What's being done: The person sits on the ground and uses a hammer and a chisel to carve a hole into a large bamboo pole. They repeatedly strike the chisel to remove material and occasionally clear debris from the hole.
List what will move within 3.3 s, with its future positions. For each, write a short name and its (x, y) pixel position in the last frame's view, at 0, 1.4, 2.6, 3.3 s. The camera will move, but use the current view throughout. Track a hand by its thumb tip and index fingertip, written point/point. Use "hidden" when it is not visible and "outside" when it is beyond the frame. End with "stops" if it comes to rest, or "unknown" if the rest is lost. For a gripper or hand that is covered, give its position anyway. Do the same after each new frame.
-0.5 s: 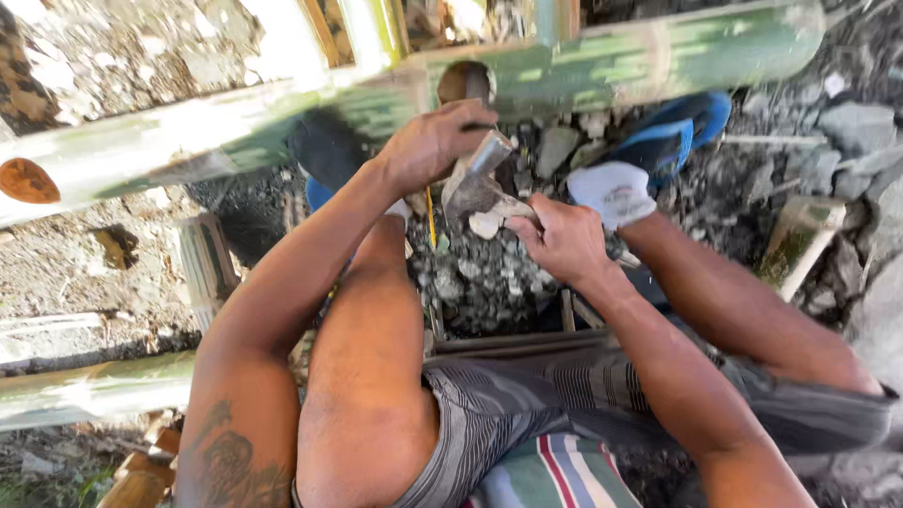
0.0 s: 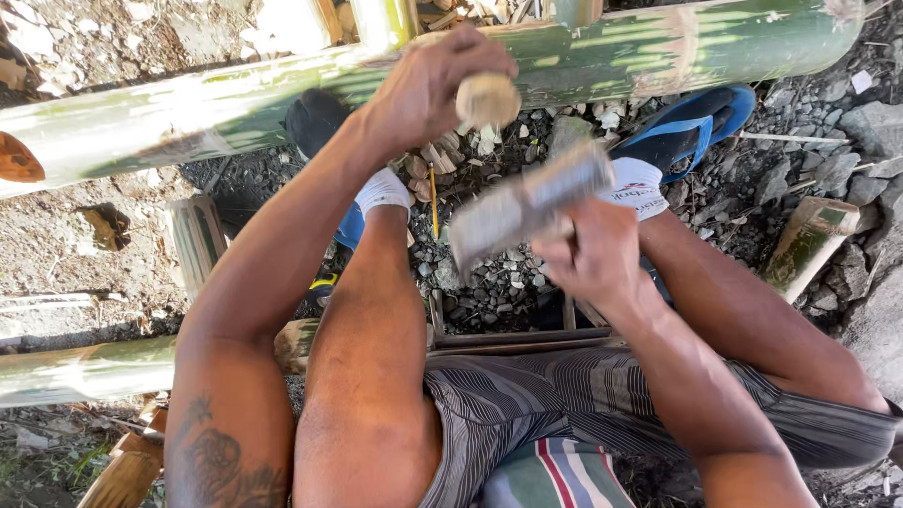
claw hammer: (543, 209) (507, 212) stops
wooden-handled chisel: (484, 96) (249, 137) stops
short green bamboo piece: (576, 11) (576, 11) (576, 11) (540, 19)
left hand: (486, 109)/(499, 72) (278, 143)/(231, 142) (281, 137)/(245, 140) (277, 140)/(251, 141)
right hand: (538, 215)/(555, 210) (495, 58)/(482, 60) (479, 104)/(486, 88) (483, 37)/(489, 8)

